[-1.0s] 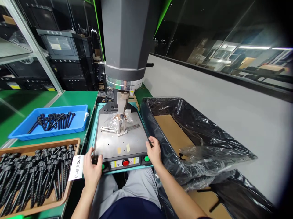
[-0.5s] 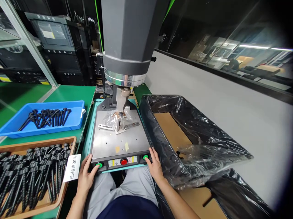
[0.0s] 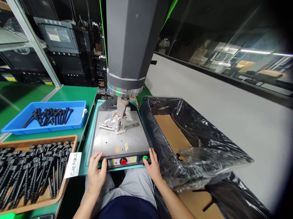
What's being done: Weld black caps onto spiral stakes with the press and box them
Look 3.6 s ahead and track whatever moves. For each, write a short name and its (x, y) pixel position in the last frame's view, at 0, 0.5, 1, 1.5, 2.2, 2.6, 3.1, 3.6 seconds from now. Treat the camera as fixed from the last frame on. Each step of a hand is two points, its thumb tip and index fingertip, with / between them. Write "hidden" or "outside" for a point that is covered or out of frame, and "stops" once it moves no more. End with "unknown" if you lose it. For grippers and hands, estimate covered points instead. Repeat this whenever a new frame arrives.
black spiral stake: (121, 120) (121, 120) (121, 120) (121, 120) (128, 130) (139, 139) (135, 149) (126, 148)
left hand: (104, 160)/(102, 152) (113, 129)/(108, 120) (112, 121)/(110, 119) (113, 119)/(109, 115) (118, 126)/(113, 118) (121, 137)/(116, 127) (132, 160)/(130, 159) (126, 155)/(128, 152)
right hand: (145, 158)/(149, 148) (146, 158)/(149, 148) (149, 149)/(147, 145) (125, 123)/(124, 118) (129, 122)/(129, 120) (138, 132)/(138, 127) (131, 154)/(133, 145) (126, 153)/(128, 141)

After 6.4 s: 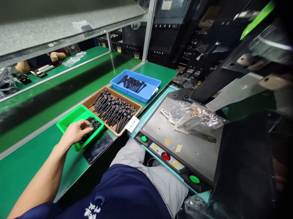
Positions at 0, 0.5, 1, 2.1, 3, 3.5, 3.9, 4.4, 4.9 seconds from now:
clear plastic film: (195, 116) (195, 116) (195, 116) (195, 116) (193, 109) (190, 109) (193, 113) stops
black spiral stake: hidden hidden (159, 175) (202, 150) (202, 115) stops
small black cap: hidden (153, 164) (161, 167) (218, 146) (211, 109) stops
left hand: (94, 129)/(90, 127) (155, 172)/(155, 164) (163, 174)/(163, 169) (182, 139)/(184, 128) (205, 113)/(198, 103) (198, 109)/(195, 100) (199, 117)/(195, 109) (197, 121)/(195, 110) (196, 125)/(196, 110)

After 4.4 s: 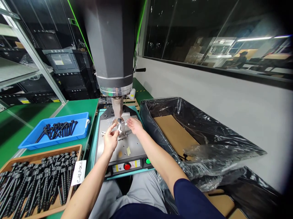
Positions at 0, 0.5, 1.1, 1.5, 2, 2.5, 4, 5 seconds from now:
left hand: (119, 130)/(116, 124) (120, 133)/(115, 124) (128, 154)/(126, 148) (107, 131)/(109, 129) (121, 129)/(123, 122) (120, 129)/(121, 123) (103, 172)/(97, 162) (121, 140)/(120, 136)
right hand: (130, 118)/(130, 119) (131, 118)/(130, 121) (137, 121)/(135, 125) (131, 118)/(135, 118) (131, 118)/(135, 117) (129, 117)/(134, 117) (150, 161)/(151, 149) (150, 159)/(151, 149)

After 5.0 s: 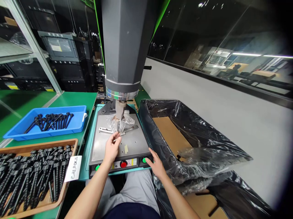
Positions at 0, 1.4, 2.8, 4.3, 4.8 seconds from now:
clear plastic film: (121, 123) (115, 120) (120, 124) stops
black spiral stake: hidden (120, 118) (55, 173) hidden hidden
left hand: (120, 137)/(119, 133) (121, 124)/(116, 118) (60, 172)/(59, 168) outside outside
right hand: (147, 158)/(148, 148) (121, 118)/(120, 115) (124, 149)/(124, 143) unknown

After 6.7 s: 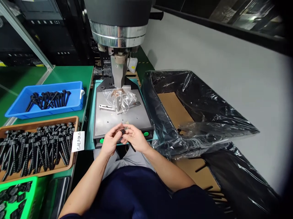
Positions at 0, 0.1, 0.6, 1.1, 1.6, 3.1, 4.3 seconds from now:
black spiral stake: (129, 141) (131, 135) (130, 123) (126, 104) (121, 96) (119, 98) (119, 98)
small black cap: (123, 130) (127, 126) (128, 112) (124, 102) (120, 92) stops
left hand: (120, 131)/(120, 125) (115, 124)/(114, 119) (120, 107)/(115, 104) (126, 105)/(109, 95) (126, 103)/(110, 93) (129, 105)/(112, 96) (109, 100)/(107, 101)
right hand: (123, 136)/(123, 127) (126, 130)/(126, 122) (127, 112)/(127, 110) (122, 104)/(121, 99) (118, 95)/(119, 91) (143, 84)/(134, 87) (135, 89)/(134, 89)

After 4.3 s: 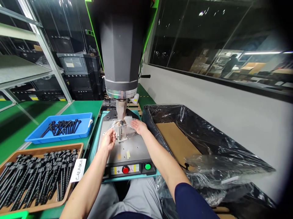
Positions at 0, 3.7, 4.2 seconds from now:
left hand: (114, 128)/(112, 129) (106, 175)/(100, 165) (108, 177)/(99, 164)

